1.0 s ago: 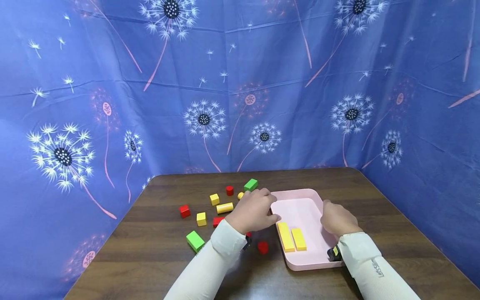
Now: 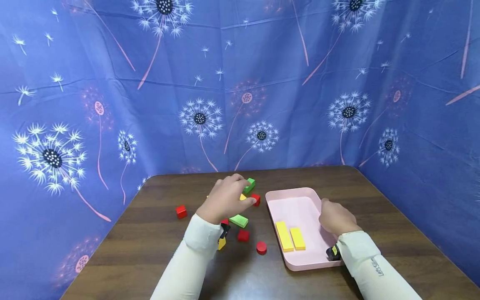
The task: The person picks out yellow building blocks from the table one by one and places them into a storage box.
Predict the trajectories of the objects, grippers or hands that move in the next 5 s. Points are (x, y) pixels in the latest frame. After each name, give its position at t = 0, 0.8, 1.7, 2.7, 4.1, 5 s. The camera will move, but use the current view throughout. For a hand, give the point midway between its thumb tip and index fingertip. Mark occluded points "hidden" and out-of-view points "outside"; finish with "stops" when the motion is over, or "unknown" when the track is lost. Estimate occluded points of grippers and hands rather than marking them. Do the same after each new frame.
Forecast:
left hand: (257, 195) (224, 186) (215, 209) (216, 221) (208, 228) (207, 226)

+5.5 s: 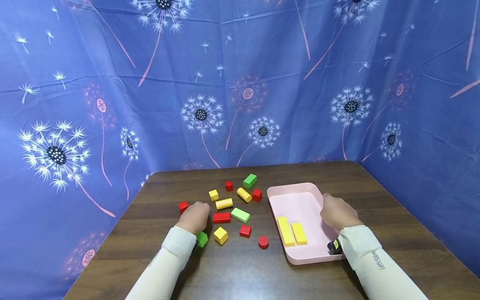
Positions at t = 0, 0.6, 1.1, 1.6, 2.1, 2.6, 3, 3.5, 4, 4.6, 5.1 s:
yellow cube block: hidden hidden (205, 214) (211, 201) (219, 198) (236, 194) (253, 192) (258, 192) (267, 195) (278, 199) (286, 206)
left hand: (209, 219) (208, 219) (208, 217) (214, 205) (223, 206) (244, 201) (264, 194) (269, 197) (278, 199) (287, 204) (294, 210)

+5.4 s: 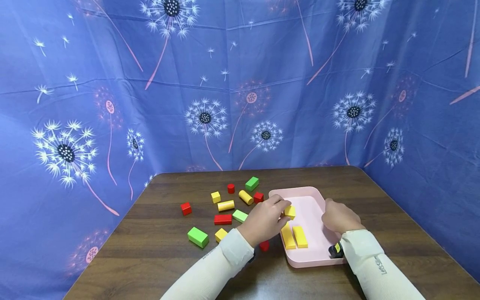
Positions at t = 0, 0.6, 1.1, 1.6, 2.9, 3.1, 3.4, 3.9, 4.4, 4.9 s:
yellow cube block: (289, 212) (292, 220) (296, 230) (297, 236) (302, 246) (303, 248) stops
left hand: (296, 215) (297, 221) (299, 233) (299, 242) (307, 251) (308, 252) stops

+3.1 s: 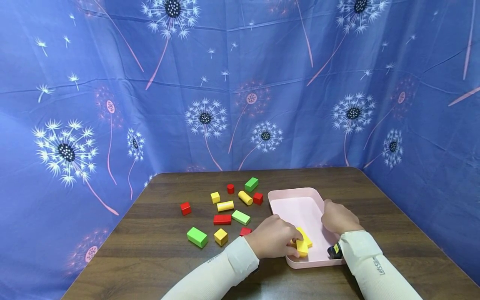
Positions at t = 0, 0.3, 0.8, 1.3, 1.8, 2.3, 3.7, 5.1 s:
left hand: (306, 253) (307, 255) (306, 257) (306, 257) (306, 256) (306, 256) (294, 227) (250, 193)

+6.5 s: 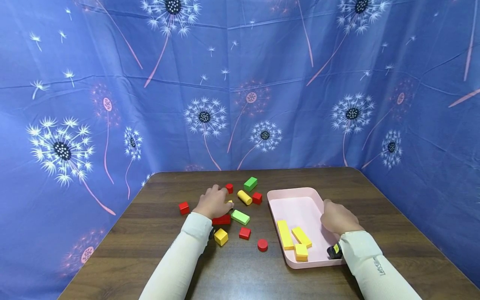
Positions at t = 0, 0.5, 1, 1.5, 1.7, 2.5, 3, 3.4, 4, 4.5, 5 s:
yellow cube block: (215, 196) (215, 196) (215, 196) (215, 196) (215, 196) (216, 196) (221, 193) (225, 190) (232, 185) (240, 187) (251, 188)
left hand: (235, 201) (233, 203) (232, 205) (229, 208) (229, 209) (229, 212) (229, 199) (231, 191) (238, 188) (247, 190) (255, 191)

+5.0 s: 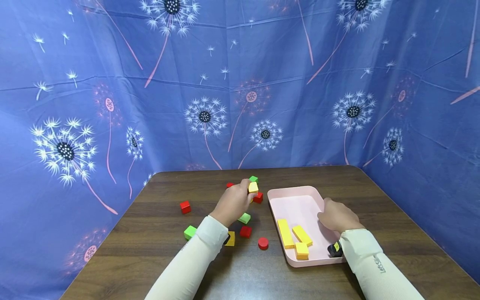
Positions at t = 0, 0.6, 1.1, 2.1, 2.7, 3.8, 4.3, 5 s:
yellow cube block: (253, 187) (267, 190) (280, 196) (289, 206) (290, 209) (286, 213) stops
left hand: (257, 191) (271, 193) (284, 204) (291, 213) (292, 214) (288, 217) stops

